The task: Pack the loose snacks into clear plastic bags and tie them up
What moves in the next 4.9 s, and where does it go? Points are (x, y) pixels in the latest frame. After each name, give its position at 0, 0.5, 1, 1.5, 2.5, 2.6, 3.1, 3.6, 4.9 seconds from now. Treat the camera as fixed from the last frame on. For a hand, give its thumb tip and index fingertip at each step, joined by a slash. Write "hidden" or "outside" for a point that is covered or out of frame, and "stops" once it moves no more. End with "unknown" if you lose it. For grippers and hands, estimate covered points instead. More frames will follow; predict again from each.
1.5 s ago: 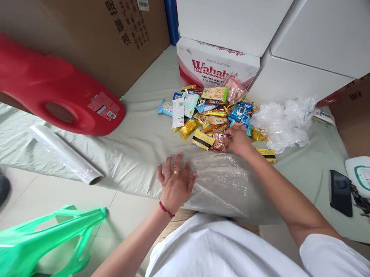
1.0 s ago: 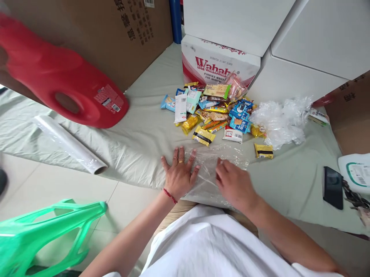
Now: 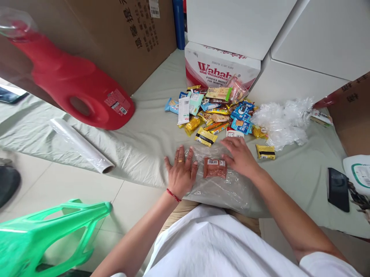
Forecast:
red-brown snack packet: (214, 168) (213, 168) (214, 167) (213, 166) (213, 165) (212, 165) (213, 165) (215, 166) (319, 158)
clear plastic wrap sheet: (221, 178) (215, 178) (214, 175) (219, 172) (215, 165) (213, 165) (213, 166) (215, 166) (319, 158)
left hand: (196, 162)/(192, 148) (191, 167)/(184, 147) (197, 204)/(211, 202) (204, 172)/(210, 174) (200, 159)/(198, 154) (198, 160)/(195, 153) (205, 160)/(205, 161) (213, 163)/(216, 168) (209, 172)/(216, 169)
right hand: (220, 156)/(217, 145) (219, 176)/(209, 171) (215, 184)/(204, 177) (216, 181)/(204, 177) (225, 158)/(225, 155) (226, 161)/(227, 154) (221, 168)/(218, 165) (220, 169)/(216, 165) (320, 163)/(321, 164)

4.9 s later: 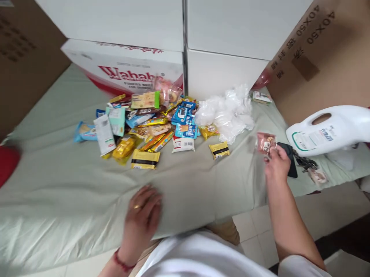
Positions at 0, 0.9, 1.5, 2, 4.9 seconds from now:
red-brown snack packet: (265, 143) (261, 100) stops
clear plastic wrap sheet: (265, 143) (261, 100) stops
clear plastic wrap sheet: hidden (230, 132) (230, 133) (218, 152) (193, 174)
left hand: (157, 205)/(164, 198) (151, 204)/(156, 198) (151, 205)/(157, 201) (149, 211)/(155, 211) (183, 194)/(183, 180)
right hand: (268, 146)/(270, 146) (251, 115)/(250, 114) (237, 142)/(234, 140) (226, 161)/(230, 159) (203, 160)/(208, 159)

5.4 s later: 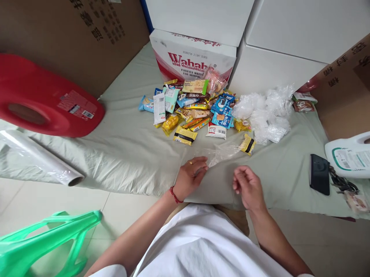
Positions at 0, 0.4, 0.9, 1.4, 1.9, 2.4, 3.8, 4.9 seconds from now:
clear plastic wrap sheet: (223, 154) (215, 164) (211, 169) (218, 172) (219, 162) (209, 155) (206, 169) (205, 169)
left hand: (205, 168)/(208, 169) (207, 181)/(208, 182) (197, 139)/(200, 141) (212, 145)/(210, 150) (204, 140)/(204, 145) (203, 152)/(209, 154) unknown
right hand: (236, 169)/(236, 171) (219, 167)/(223, 171) (222, 183)/(225, 187) (233, 180)/(237, 183) (238, 158)/(237, 156) (207, 158)/(210, 151) (242, 174)/(244, 179) (230, 180)/(234, 163)

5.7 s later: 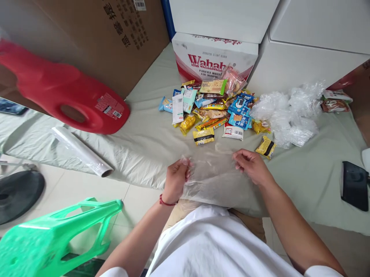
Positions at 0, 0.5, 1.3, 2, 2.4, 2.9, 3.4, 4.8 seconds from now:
clear plastic wrap sheet: (213, 171) (218, 170) (227, 178) (220, 177) (215, 168) (204, 170) (207, 168) (202, 170)
bunch of yellow-orange snack sticks: (212, 123) (212, 123) (212, 123) (212, 123) (212, 123) (212, 123) (212, 123) (228, 125)
left hand: (189, 158)/(191, 167) (198, 173)/(206, 171) (197, 178)/(196, 166) (185, 174)/(186, 177) (181, 182)/(191, 178) (188, 161)/(189, 154) (184, 162)/(185, 153) (188, 164)/(188, 149)
right hand: (232, 154)/(232, 160) (231, 154)/(228, 155) (241, 173)/(234, 175) (214, 143)/(210, 145) (192, 143)/(190, 145) (201, 156)/(193, 152) (227, 193)/(217, 192) (226, 136)/(228, 131)

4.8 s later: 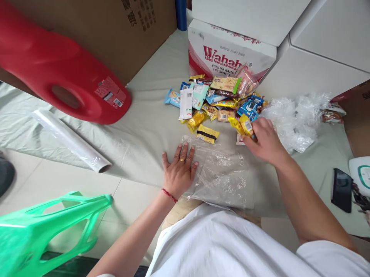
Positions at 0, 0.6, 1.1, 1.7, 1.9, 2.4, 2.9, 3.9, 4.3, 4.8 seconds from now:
clear plastic wrap sheet: (217, 175) (217, 175) (217, 175) (217, 175) (217, 175) (217, 175) (217, 175) (213, 160) (214, 156) (201, 158)
bunch of yellow-orange snack sticks: (242, 126) (210, 175) (214, 171) (208, 169) (211, 169) (211, 169) (211, 169) (211, 169) (214, 169) (216, 171)
yellow snack stick: (227, 104) (227, 104) (227, 104) (227, 104) (227, 104) (228, 142) (213, 159) (213, 159) (216, 159) (215, 165)
left hand: (196, 162)/(195, 147) (192, 167)/(195, 152) (191, 166)/(195, 152) (190, 166)/(194, 151) (190, 165)/(194, 150) (190, 166)/(194, 151) (178, 172)/(184, 158) (181, 145)/(178, 138) (201, 167)/(209, 163) (210, 164)/(212, 164)
right hand: (239, 137)/(241, 133) (214, 182)/(212, 166) (216, 178)/(216, 164) (208, 178)/(209, 160) (228, 123)/(228, 116) (235, 146)/(233, 139) (230, 185)/(224, 171) (247, 151)/(241, 144) (218, 145)/(220, 142) (222, 165)/(221, 170)

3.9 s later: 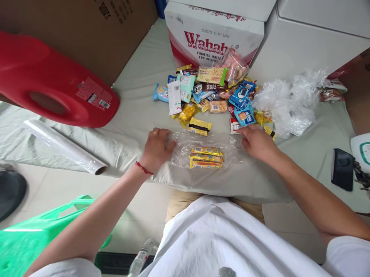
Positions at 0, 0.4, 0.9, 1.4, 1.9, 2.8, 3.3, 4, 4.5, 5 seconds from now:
clear plastic wrap sheet: (206, 152) (207, 148) (193, 151) (199, 161) (209, 159) (200, 155) (213, 162) (345, 137) (340, 115) (336, 95)
bunch of yellow-orange snack sticks: (206, 162) (209, 161) (211, 164) (205, 166) (208, 159) (200, 156) (212, 162) (340, 139) (338, 116) (336, 96)
yellow snack stick: (207, 152) (210, 152) (210, 158) (207, 156) (208, 154) (198, 152) (212, 158) (356, 138) (346, 114) (337, 93)
left hand: (173, 140)/(170, 134) (193, 161)/(201, 156) (204, 157)/(206, 157) (169, 141)/(169, 136) (199, 157)/(205, 158) (197, 163)/(202, 159) (208, 167)/(206, 159) (226, 171)/(237, 167) unknown
right hand: (241, 140)/(235, 134) (212, 138)/(214, 134) (215, 156)/(214, 161) (213, 174)/(207, 178) (207, 186)/(198, 174) (204, 152)/(203, 156) (227, 158)/(217, 162) (341, 145)/(339, 148) unknown

